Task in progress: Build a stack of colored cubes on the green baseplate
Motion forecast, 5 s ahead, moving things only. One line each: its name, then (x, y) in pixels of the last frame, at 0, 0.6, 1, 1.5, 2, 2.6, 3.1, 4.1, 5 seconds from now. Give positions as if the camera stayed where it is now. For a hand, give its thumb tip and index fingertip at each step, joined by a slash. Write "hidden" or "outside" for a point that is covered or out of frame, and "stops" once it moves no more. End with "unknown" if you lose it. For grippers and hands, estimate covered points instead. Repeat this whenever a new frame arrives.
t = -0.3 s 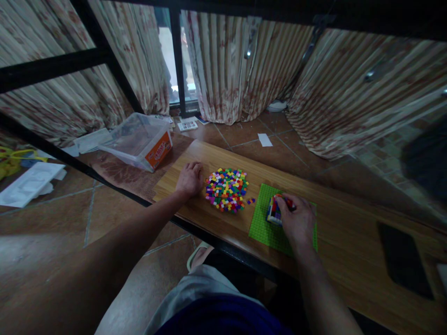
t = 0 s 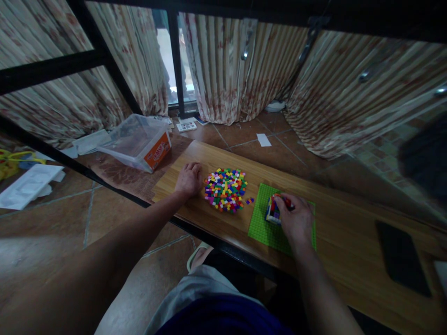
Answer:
small purple cube: (251, 199) (251, 199) (251, 199) (251, 199) (251, 199) (251, 199) (251, 201) (279, 202) (279, 202)
right hand: (278, 196)/(279, 196) (282, 197)/(278, 196) (279, 197)/(279, 196) (277, 196)/(278, 195) (278, 196)/(278, 196) (259, 205)/(252, 201) (252, 201)/(248, 205) (282, 201)/(278, 203) (282, 202)/(278, 203)

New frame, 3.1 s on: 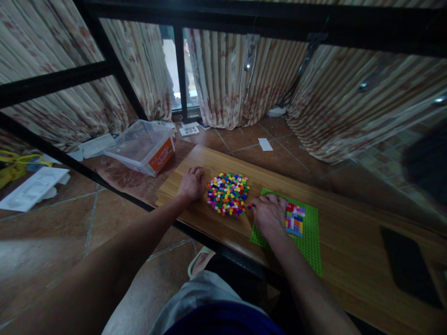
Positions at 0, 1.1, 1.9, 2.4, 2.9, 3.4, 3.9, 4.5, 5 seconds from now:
small purple cube: (254, 206) (282, 207) (281, 207) hidden hidden hidden hidden hidden hidden
small magenta cube: (249, 207) (249, 207) (249, 207) (249, 207) (249, 207) (249, 207) (246, 206) (249, 207) (291, 212)
right hand: (254, 206)/(251, 210) (284, 207)/(280, 208) (285, 207)/(281, 208) (285, 207)/(280, 209) (272, 212)/(268, 211) (250, 209)/(245, 209) (248, 207)/(244, 209) (252, 208)/(246, 210) (294, 214)/(290, 213)

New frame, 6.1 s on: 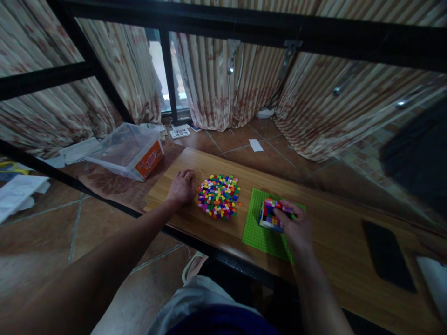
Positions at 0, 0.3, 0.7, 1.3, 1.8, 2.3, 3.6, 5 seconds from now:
small violet cube: hidden hidden hidden hidden hidden (231, 218) (282, 213) hidden

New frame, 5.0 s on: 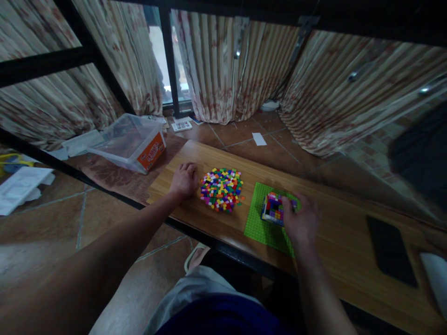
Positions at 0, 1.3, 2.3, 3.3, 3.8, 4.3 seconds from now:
small red cube: hidden (231, 207) (283, 200) hidden hidden hidden
right hand: (286, 198)/(290, 194) (235, 209)/(229, 208) (287, 208)/(283, 205) (286, 199)/(291, 196) (284, 200)/(288, 197) (282, 205)/(281, 198)

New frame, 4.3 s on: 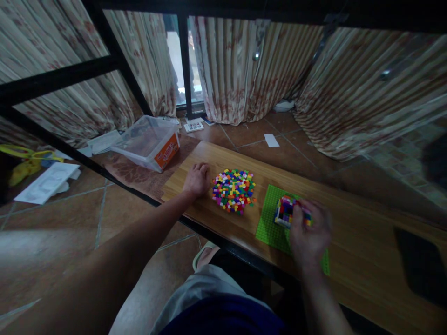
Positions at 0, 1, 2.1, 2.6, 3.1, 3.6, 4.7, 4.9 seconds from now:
small pale cube: hidden (247, 207) (300, 211) (300, 210) hidden hidden hidden hidden
small green cube: hidden hidden hidden hidden hidden hidden (239, 189) (244, 203)
right hand: (296, 209)/(295, 202) (251, 209)/(246, 207) (300, 211)/(302, 207) (299, 210)/(302, 205) (319, 212)/(322, 209) (254, 201)/(248, 199) (243, 194)/(238, 189) (248, 206)/(241, 203)

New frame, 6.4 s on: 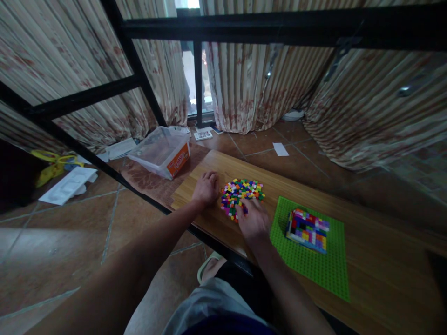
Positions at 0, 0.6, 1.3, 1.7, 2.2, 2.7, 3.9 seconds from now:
small orange cube: hidden hidden hidden hidden hidden (251, 208) (263, 221)
right hand: (238, 205)/(239, 204) (241, 206)/(240, 207) (246, 208)/(242, 209) (243, 199)/(238, 202) (240, 189)/(237, 189) (252, 209)/(249, 206) (270, 223)/(264, 222)

